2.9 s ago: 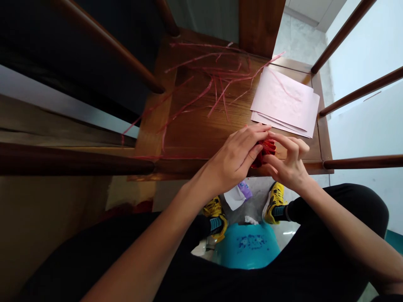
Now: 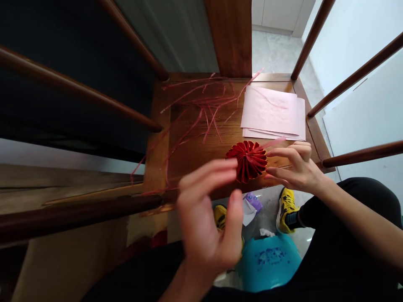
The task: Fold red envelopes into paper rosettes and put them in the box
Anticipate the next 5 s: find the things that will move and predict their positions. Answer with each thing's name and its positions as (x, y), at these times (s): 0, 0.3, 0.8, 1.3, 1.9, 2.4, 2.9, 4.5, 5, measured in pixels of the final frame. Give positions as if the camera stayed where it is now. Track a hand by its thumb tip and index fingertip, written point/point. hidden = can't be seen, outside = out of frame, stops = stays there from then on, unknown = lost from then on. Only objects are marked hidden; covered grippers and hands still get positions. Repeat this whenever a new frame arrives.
red pleated paper rosette: (247, 161) (256, 159) (258, 158) (256, 158) (254, 157) (254, 154) (256, 155) (248, 155) (246, 163)
left hand: (239, 188)/(243, 159) (252, 167)/(260, 146) (250, 164)/(260, 145) (249, 164)/(258, 143) (251, 162)/(253, 141) (256, 162)/(257, 144) (254, 164)/(256, 141) unknown
right hand: (268, 172)/(271, 172) (266, 169)/(266, 172) (260, 169)/(258, 172) (257, 166)/(259, 170) (256, 174)/(255, 178) (257, 169)/(250, 170) (259, 167)/(254, 170) (244, 151)/(249, 138) (249, 150)/(250, 151)

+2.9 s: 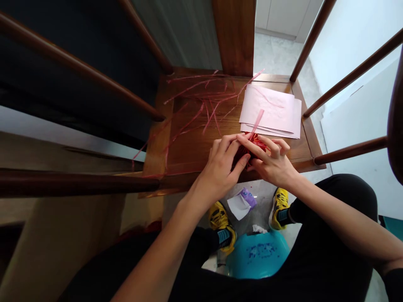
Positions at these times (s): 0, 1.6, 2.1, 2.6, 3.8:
red pleated paper rosette: (251, 148) (243, 148) (241, 154) (235, 161) hidden
right hand: (253, 161)/(249, 164) (239, 144)/(246, 132) (244, 142)/(245, 143) (242, 154)/(241, 156) unknown

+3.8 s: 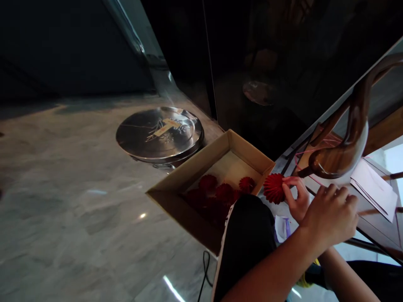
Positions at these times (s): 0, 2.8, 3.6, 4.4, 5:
bunch of red and gold paper sheets with pink backs: (374, 188) (374, 188) (374, 188) (377, 195) (383, 194)

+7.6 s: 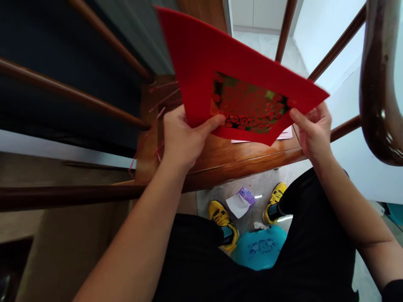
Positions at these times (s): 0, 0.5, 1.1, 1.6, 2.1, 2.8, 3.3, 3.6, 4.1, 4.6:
bunch of red and gold paper sheets with pink backs: (242, 91) (240, 145) (242, 174) (238, 163) (234, 154) (235, 152) (235, 155) (232, 156) (234, 157) (236, 159)
left hand: (230, 117)/(213, 114) (227, 159)/(223, 159) (210, 173)/(232, 167) (222, 188)/(234, 181) (223, 161)/(222, 166) (221, 157)/(219, 161) (223, 160)/(216, 165) (218, 163)/(211, 175) (250, 162)/(253, 146) (262, 176)/(264, 154)
right hand: (287, 111)/(290, 97) (257, 147)/(260, 137) (272, 165)/(257, 167) (275, 175)/(261, 170) (266, 150)/(266, 151) (269, 149)/(266, 145) (269, 149)/(267, 146) (269, 149)/(267, 147) (270, 149)/(265, 145) (274, 148)/(265, 144)

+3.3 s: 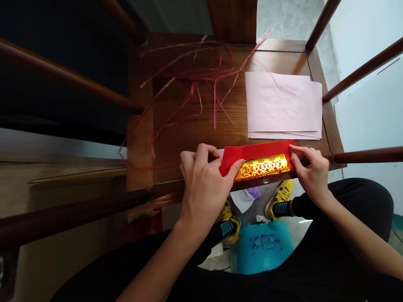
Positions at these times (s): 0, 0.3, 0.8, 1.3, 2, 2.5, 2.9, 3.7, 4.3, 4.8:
bunch of red and gold paper sheets with pink backs: (259, 162) (257, 164) (259, 162) (257, 161) (259, 158) (262, 163) (264, 164) (258, 166) (267, 197) (268, 160)
left hand: (237, 160)/(228, 164) (231, 163)/(222, 176) (271, 169)/(275, 147) (282, 184)/(287, 158) (238, 190)/(255, 165) (250, 183)/(243, 165) (246, 171)/(243, 170) (235, 181)/(242, 164) (241, 182)/(246, 180) (246, 141)/(240, 161)
right hand: (293, 152)/(289, 147) (292, 152)/(290, 149) (293, 152)/(287, 146) (297, 152)/(287, 144) (265, 194)/(268, 172) (292, 143)/(288, 133) (266, 130)/(257, 120) (258, 195)/(249, 160) (290, 174)/(301, 181) (311, 108)/(295, 130)

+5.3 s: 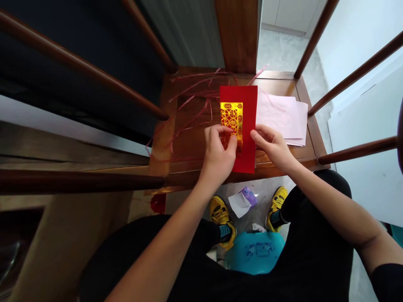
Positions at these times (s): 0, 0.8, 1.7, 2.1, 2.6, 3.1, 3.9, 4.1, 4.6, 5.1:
bunch of red and gold paper sheets with pink backs: (238, 128) (250, 129) (255, 108) (255, 107) (273, 123) (259, 135) (268, 116) (262, 119) (262, 120) (263, 116)
single red and gold paper sheet with pink back: hidden hidden hidden hidden hidden (194, 138) (218, 128) stops
left hand: (233, 138)/(229, 131) (247, 126)/(248, 119) (276, 102)/(267, 93) (264, 105)/(259, 105) unknown
right hand: (249, 129)/(243, 133) (251, 131)/(249, 125) (253, 129)/(262, 83) (260, 120)/(259, 96) (270, 111)/(268, 110) (261, 119)/(265, 121) (281, 100)/(266, 101) (281, 102)/(259, 91) (265, 111)/(256, 89) (261, 114)/(253, 93)

